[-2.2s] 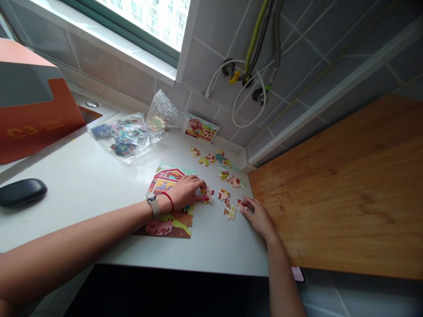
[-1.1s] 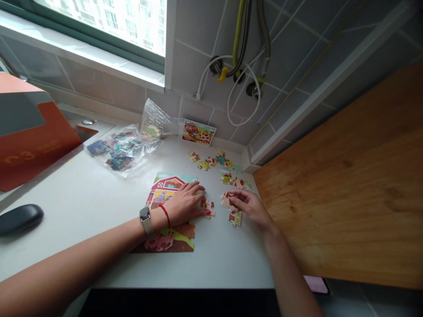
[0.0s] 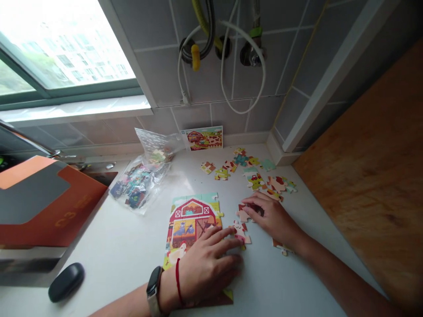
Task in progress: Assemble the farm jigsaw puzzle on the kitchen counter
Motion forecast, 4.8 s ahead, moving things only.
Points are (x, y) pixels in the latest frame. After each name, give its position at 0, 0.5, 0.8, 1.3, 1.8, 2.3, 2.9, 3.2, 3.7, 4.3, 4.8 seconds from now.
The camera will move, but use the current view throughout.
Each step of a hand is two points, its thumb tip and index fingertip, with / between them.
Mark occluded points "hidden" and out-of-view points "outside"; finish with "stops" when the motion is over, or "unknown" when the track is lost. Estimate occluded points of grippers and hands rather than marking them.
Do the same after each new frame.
cow-face puzzle piece: (241, 232) (241, 234) (241, 234) (238, 237) (239, 239) (239, 240) (238, 240) (239, 241) stops
left hand: (236, 272)/(241, 263) (230, 271)/(238, 263) (230, 270)/(238, 264) (238, 279)/(241, 273) (236, 273)/(240, 258) (235, 274)/(238, 260) (233, 273)/(240, 262) (235, 272)/(240, 264) (234, 275)/(240, 265) (238, 283)/(239, 275) (239, 290)/(242, 285)
right hand: (245, 205)/(240, 204) (246, 205)/(241, 204) (247, 206)/(242, 204) (247, 209)/(243, 204) (246, 209)/(242, 204) (247, 209)/(244, 206) (246, 209)/(244, 207) (246, 210)/(244, 206) (246, 210)/(244, 206) (251, 200)/(245, 205) (251, 200)/(250, 198)

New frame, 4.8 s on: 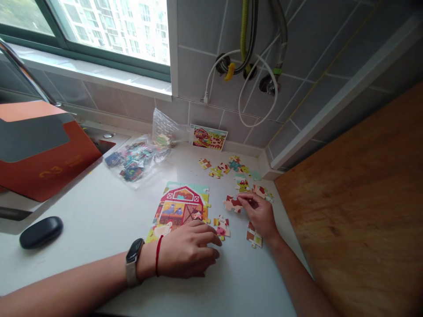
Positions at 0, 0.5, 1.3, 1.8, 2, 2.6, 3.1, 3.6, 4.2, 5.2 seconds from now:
pink and brown cow-body puzzle piece: (233, 204) (228, 216) (235, 219) (238, 223) (239, 223) (236, 227) (235, 225) (235, 226) (234, 222) (229, 222)
left hand: (215, 263)/(218, 261) (214, 267)/(217, 261) (213, 261)/(215, 254) (211, 257)/(216, 253) (213, 260)/(222, 240) (216, 263)/(224, 234) (216, 263)/(224, 234) (215, 261)/(222, 233) (215, 259)/(223, 232) (195, 217)/(208, 205)
right hand: (239, 197)/(237, 197) (232, 201)/(233, 201) (234, 224)/(229, 211) (239, 226)/(233, 217) (240, 227)/(235, 218) (237, 231)/(231, 221) (234, 225)/(229, 217) (232, 221)/(235, 219) (226, 233)/(225, 216) (220, 230)/(219, 218)

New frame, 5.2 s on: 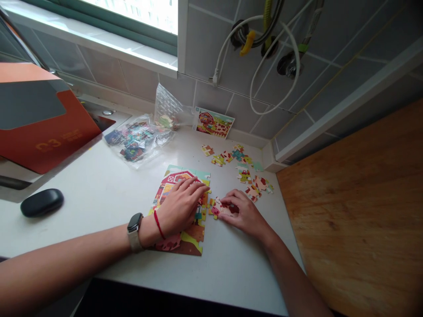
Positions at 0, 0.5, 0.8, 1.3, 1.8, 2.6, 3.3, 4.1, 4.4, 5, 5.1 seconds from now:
pink puzzle piece with brown spots: (262, 184) (262, 184) (262, 184) (262, 184) (262, 184) (262, 184) (260, 185) (246, 182) (231, 192) (226, 199) (226, 199)
left hand: (195, 201)/(208, 191) (199, 214)/(213, 212) (201, 218)/(213, 214) (201, 217)/(212, 214) (205, 214)/(211, 213) (206, 212)/(209, 213) (207, 241)/(209, 241) (207, 239)/(211, 237) (210, 224)/(221, 219) (210, 224)/(226, 210) (210, 225)/(227, 211)
right hand: (219, 215)/(218, 204) (216, 214)/(211, 206) (216, 215)/(211, 209) (218, 208)/(214, 202) (229, 220)/(228, 204) (230, 217)/(230, 206) (250, 186)/(256, 177) (241, 190)/(249, 173) (230, 201)/(236, 181) (224, 208)/(229, 188) (225, 207)/(229, 188)

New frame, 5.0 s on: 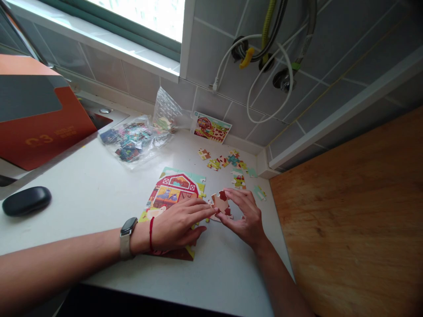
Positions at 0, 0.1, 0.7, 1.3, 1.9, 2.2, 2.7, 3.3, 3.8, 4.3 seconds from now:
pink puzzle piece with brown spots: (221, 203) (221, 203) (221, 202) (219, 192) (231, 196) (229, 198) (228, 199) (226, 200) (226, 199) (230, 200)
left hand: (204, 227)/(221, 214) (204, 229)/(221, 215) (203, 222)/(219, 215) (201, 218)/(219, 203) (202, 239)/(212, 242) (203, 241)/(209, 244) (202, 236)/(209, 240) (198, 233)/(211, 224) stops
right hand: (219, 211)/(224, 192) (219, 211)/(224, 192) (219, 211)/(225, 192) (227, 200)/(227, 187) (237, 190)/(235, 187) (237, 191)/(237, 186) (226, 202)/(225, 193) (231, 197)/(227, 191) (225, 204)/(224, 191) (234, 194)/(230, 192)

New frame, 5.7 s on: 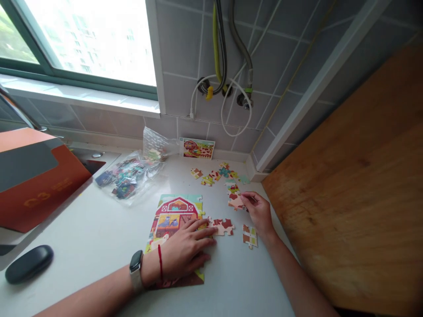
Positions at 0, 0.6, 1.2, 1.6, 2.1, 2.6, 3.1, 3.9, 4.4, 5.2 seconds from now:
pink puzzle piece with brown spots: (236, 202) (230, 261) (228, 265) (229, 265) (236, 267) (237, 266) (241, 270) (247, 258) (242, 262) hidden
yellow-green puzzle piece: (233, 188) (233, 188) (233, 188) (233, 188) (233, 188) (233, 188) (233, 188) (233, 188) (233, 188) (237, 199)
left hand: (205, 255)/(216, 246) (207, 247)/(215, 245) (205, 240)/(212, 241) (203, 232)/(207, 235) (207, 239)/(212, 238) (235, 276)/(221, 259) (225, 267)/(226, 252) (220, 213)/(220, 206) (237, 203)/(236, 181) (234, 204)/(237, 192)
right hand: (241, 194)/(241, 195) (266, 240)/(262, 236) (235, 270)/(235, 252) (232, 274)/(234, 250) (250, 262)/(245, 256) (250, 263)/(242, 256) (248, 267)/(241, 259) (246, 273)/(236, 265) (243, 275)/(235, 271) (259, 243)/(255, 226)

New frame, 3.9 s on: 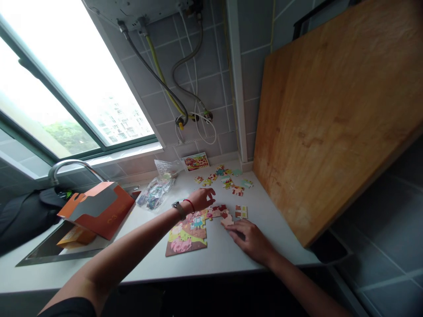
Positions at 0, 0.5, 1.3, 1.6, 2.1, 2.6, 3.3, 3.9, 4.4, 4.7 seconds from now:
pale green puzzle piece: (249, 184) (249, 184) (249, 184) (249, 184) (249, 184) (247, 182) (242, 177) (208, 200) (214, 190) (212, 197)
yellow-green puzzle piece: (228, 184) (228, 184) (230, 189) (229, 190) (229, 193) (228, 192) (228, 192) (228, 192) hidden hidden
left hand: (214, 201)/(215, 196) (231, 192)/(229, 176) (228, 193)/(231, 184) (228, 196)/(231, 186) (231, 194)/(233, 185) (247, 182)/(247, 178) (241, 175)/(239, 172) (203, 194)/(203, 192) (198, 191)/(199, 189) (202, 201)/(202, 199)
right hand: (231, 232)/(224, 229) (229, 234)/(225, 233) (247, 215)/(244, 204) (244, 218)/(242, 209) (244, 220)/(240, 214) (244, 221)/(240, 215) (244, 221)/(240, 215) (228, 210)/(227, 209) (207, 188)/(212, 182) (207, 192)/(216, 191)

